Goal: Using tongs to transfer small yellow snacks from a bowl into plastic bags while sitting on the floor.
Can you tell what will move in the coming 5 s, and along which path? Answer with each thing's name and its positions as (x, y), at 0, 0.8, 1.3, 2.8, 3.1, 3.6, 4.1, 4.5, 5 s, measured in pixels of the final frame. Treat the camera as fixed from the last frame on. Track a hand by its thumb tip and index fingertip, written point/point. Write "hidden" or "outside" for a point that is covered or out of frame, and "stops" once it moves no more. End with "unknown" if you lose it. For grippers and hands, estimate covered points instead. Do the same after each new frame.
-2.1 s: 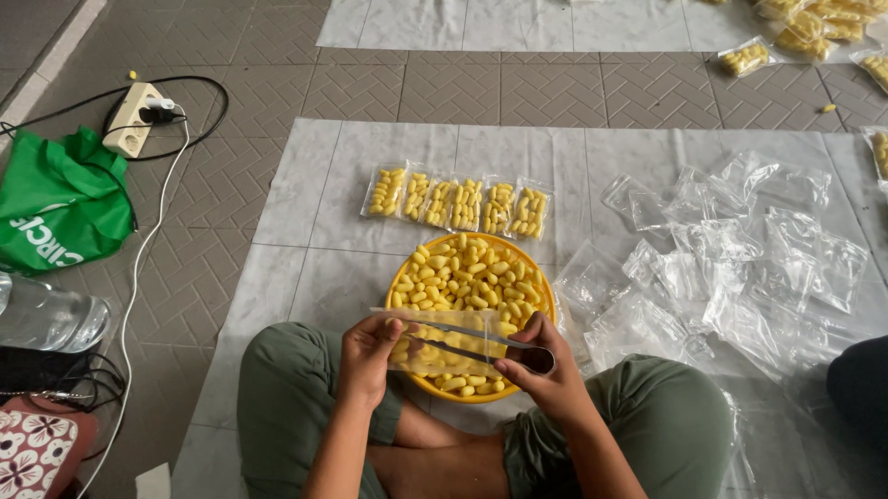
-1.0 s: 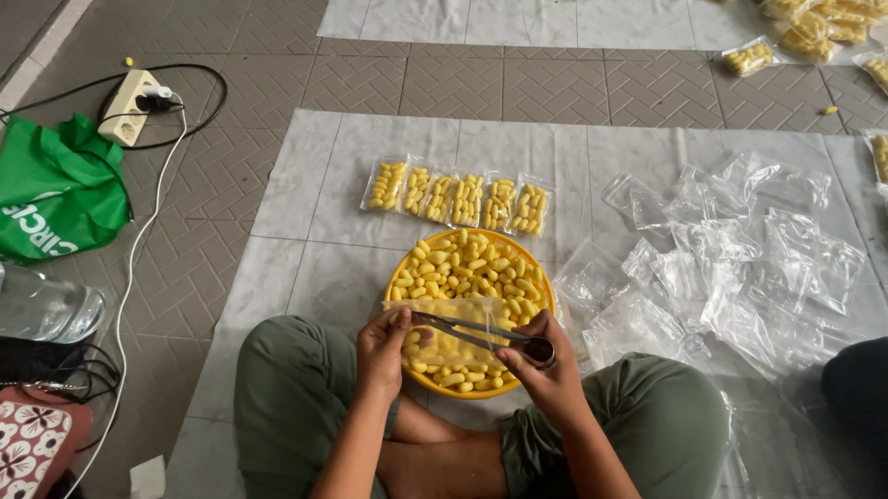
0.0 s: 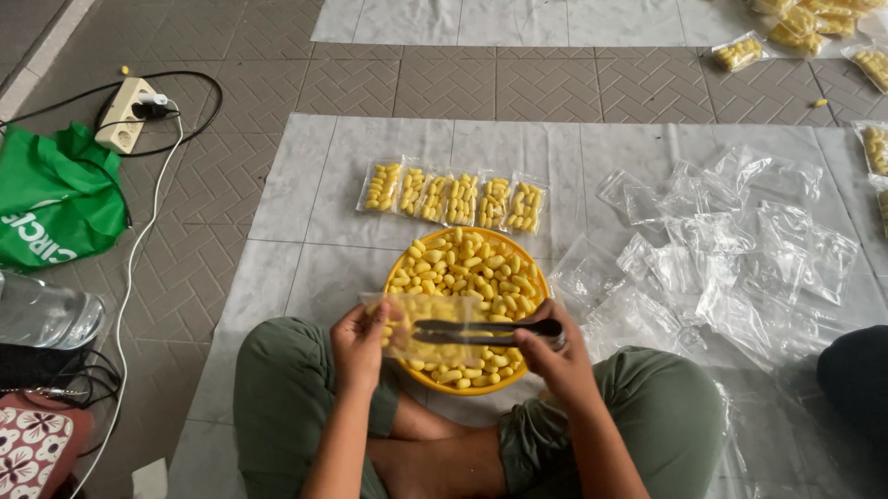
metal tongs: (490, 333) (513, 332) (517, 329) (482, 352) (480, 348) (488, 343) (530, 301) (516, 282) (500, 295)
clear plastic bag with yellow snacks: (422, 327) (340, 309) (359, 317) (422, 345) (418, 339) (438, 340) (362, 298) (342, 289) (348, 286)
left hand: (385, 305)/(390, 306) (286, 304)/(310, 310) (311, 304)/(336, 315) (382, 322)/(390, 330) (374, 320)/(388, 324) (411, 348)/(406, 318) (350, 319)/(335, 299) (329, 315)/(311, 299) (337, 314)/(320, 297)
right hand: (515, 336)/(527, 339) (510, 347)/(527, 334) (511, 342)/(528, 327) (507, 361)/(527, 346) (507, 358)/(521, 341) (511, 356)/(526, 338) (558, 309)/(569, 296) (518, 290)/(541, 283) (490, 304)/(515, 300)

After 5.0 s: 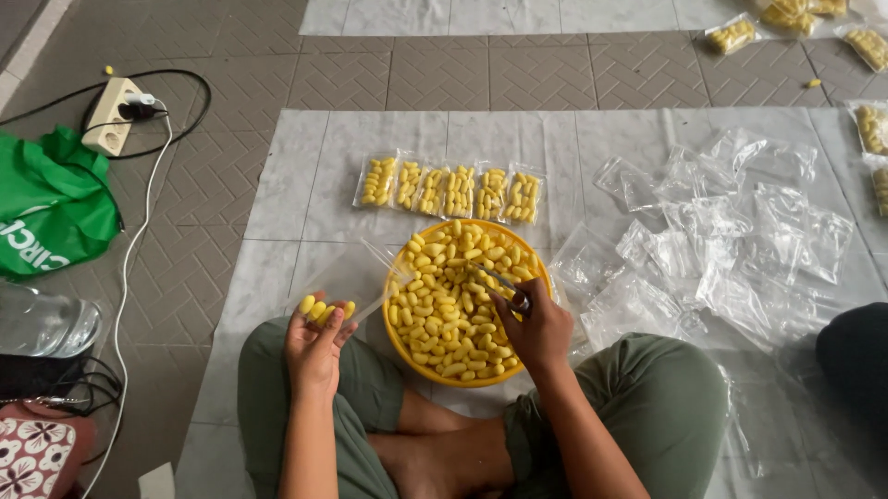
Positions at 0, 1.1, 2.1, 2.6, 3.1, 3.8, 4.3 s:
metal tongs: (502, 287) (535, 285) (489, 307) (485, 306) (506, 300) (513, 289) (512, 280)
clear plastic bag with yellow snacks: (348, 284) (389, 286) (383, 285) (372, 284) (384, 284) (369, 284) (384, 287)
left hand: (339, 312)/(321, 296) (371, 312)/(357, 297) (364, 309)/(348, 298) (356, 310)/(339, 298) (360, 310)/(349, 300) (352, 309)/(344, 301) (359, 311)/(352, 303)
right hand: (492, 297)/(518, 292) (560, 295)/(573, 296) (479, 333)/(501, 320) (477, 323)/(496, 321) (487, 315)/(517, 315) (505, 302)/(530, 304) (512, 281)/(540, 288)

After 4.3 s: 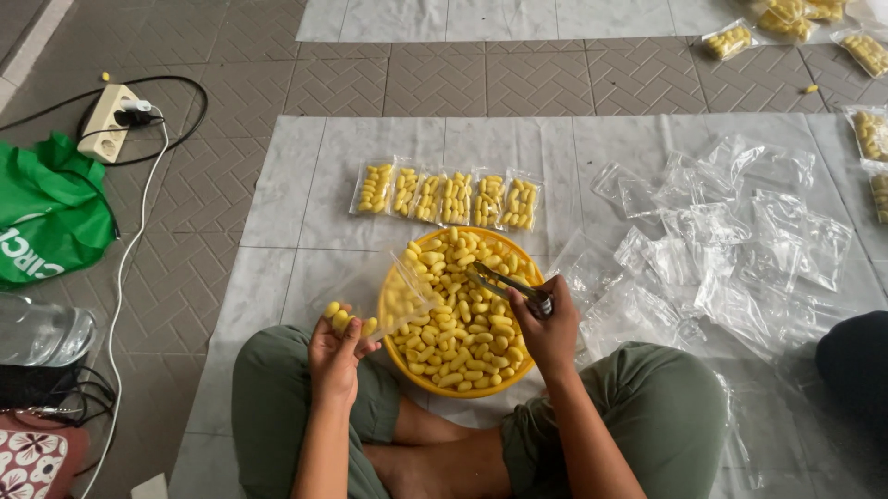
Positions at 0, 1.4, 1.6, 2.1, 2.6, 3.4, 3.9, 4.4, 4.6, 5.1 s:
metal tongs: (509, 288) (563, 299) (565, 301) (555, 299) (515, 286) (548, 294) (544, 305) (506, 333) (502, 338) (516, 325)
clear plastic bag with yellow snacks: (380, 295) (416, 310) (412, 309) (391, 296) (384, 294) (395, 304) (408, 315) (444, 331) (444, 336) (433, 328)
left hand: (355, 320)/(349, 312) (393, 327)/(387, 328) (390, 326)/(379, 326) (371, 321)/(359, 317) (364, 317)/(354, 314) (374, 324)/(364, 320) (388, 329)/(373, 321) (419, 343)/(411, 326) (421, 344)/(412, 327) (411, 333)/(395, 311)
right hand: (509, 290)/(538, 297) (600, 310)/(614, 307) (601, 312)/(618, 310) (571, 304)/(597, 307) (528, 278)/(547, 289) (591, 285)/(593, 300) (580, 295)/(585, 305) (532, 324)/(548, 327) (524, 329)/(542, 330) (545, 321)/(558, 322)

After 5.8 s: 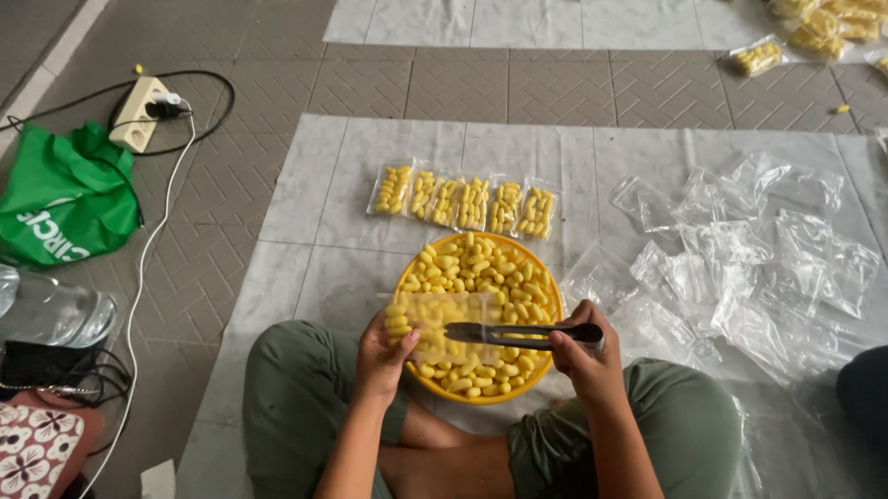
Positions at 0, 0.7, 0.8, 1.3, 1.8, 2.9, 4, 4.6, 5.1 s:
metal tongs: (523, 335) (516, 339) (515, 337) (509, 336) (544, 297) (539, 310) (500, 338) (511, 341) (501, 344)
clear plastic bag with yellow snacks: (438, 327) (439, 328) (440, 327) (431, 331) (394, 315) (400, 313) (446, 335) (446, 340) (444, 346)
left hand: (418, 330)/(404, 310) (417, 333)/(407, 317) (418, 334)/(410, 314) (411, 339)/(403, 320) (378, 328)/(362, 318) (384, 330)/(369, 320) (428, 349)/(419, 323) (426, 350)/(426, 335) (424, 344)/(424, 337)
right hand: (553, 328)/(566, 335) (542, 331)/(565, 340) (542, 332)/(566, 341) (533, 335)/(551, 337) (536, 307)/(566, 310) (580, 309)/(585, 325) (530, 337)/(551, 343) (538, 339)/(564, 343) (527, 343)/(553, 347)

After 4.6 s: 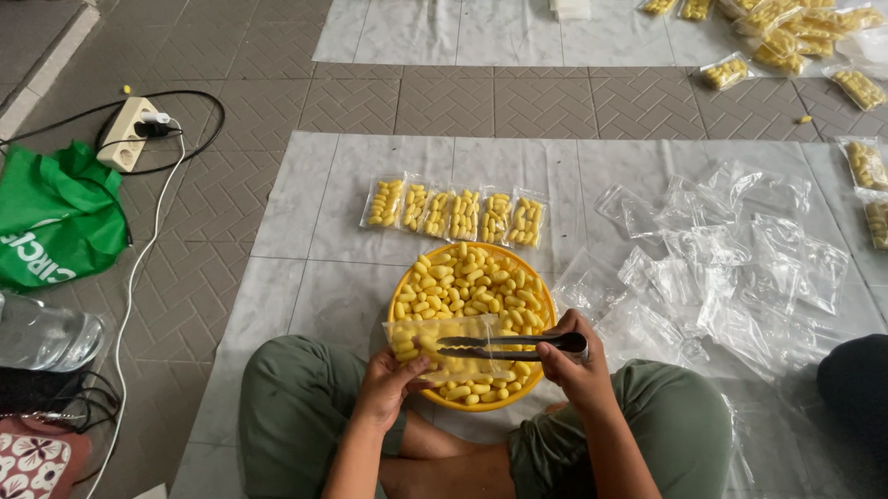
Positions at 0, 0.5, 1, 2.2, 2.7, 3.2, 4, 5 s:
metal tongs: (511, 347) (502, 350) (529, 314) (547, 307) (537, 321) (512, 333) (502, 342) (510, 344)
clear plastic bag with yellow snacks: (445, 349) (444, 356) (397, 327) (405, 331) (417, 334) (448, 342) (449, 353) (454, 353)
left hand: (426, 360)/(426, 346) (424, 355)/(423, 347) (374, 333)/(380, 333) (379, 334)/(385, 329) (393, 335)/(395, 334) (429, 338)/(426, 336) (418, 352)/(429, 342) (431, 345)/(432, 334)
right hand: (537, 344)/(562, 347) (526, 348)/(552, 351) (549, 319)/(571, 331) (584, 304)/(592, 325) (576, 310)/(582, 320) (545, 324)/(558, 331) (532, 335)/(548, 339) (539, 329)/(556, 343)

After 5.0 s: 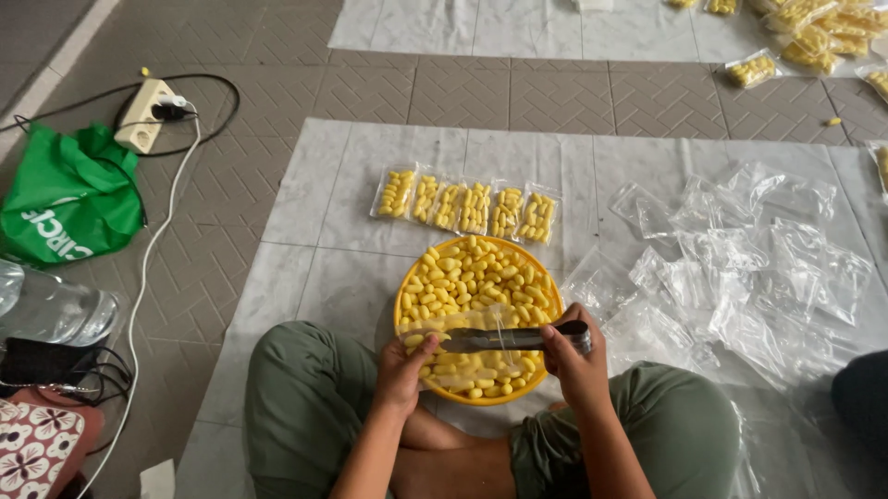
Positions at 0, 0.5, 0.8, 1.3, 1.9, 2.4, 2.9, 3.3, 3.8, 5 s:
metal tongs: (515, 340) (527, 341) (523, 343) (543, 323) (526, 288) (535, 314) (532, 328) (528, 350) (528, 358) (543, 348)
clear plastic bag with yellow snacks: (458, 345) (448, 340) (447, 341) (422, 331) (381, 313) (397, 320) (406, 325) (414, 347) (428, 350) (435, 343)
left hand: (435, 337)/(436, 325) (430, 335)/(431, 332) (428, 336)/(432, 337) (402, 329)/(400, 323) (355, 319)/(366, 312) (373, 319)/(380, 316) (378, 321)/(388, 323) (406, 333)/(409, 337) (409, 336)/(409, 332) (415, 335)/(414, 322)
right hand: (544, 325)/(561, 341) (551, 322)/(572, 341) (546, 324)/(567, 341) (578, 313)/(590, 332) (537, 290)/(553, 305) (570, 312)/(584, 327) (562, 331)/(587, 340) (558, 349)/(588, 349) (549, 358)/(583, 356) (570, 340)/(592, 348)

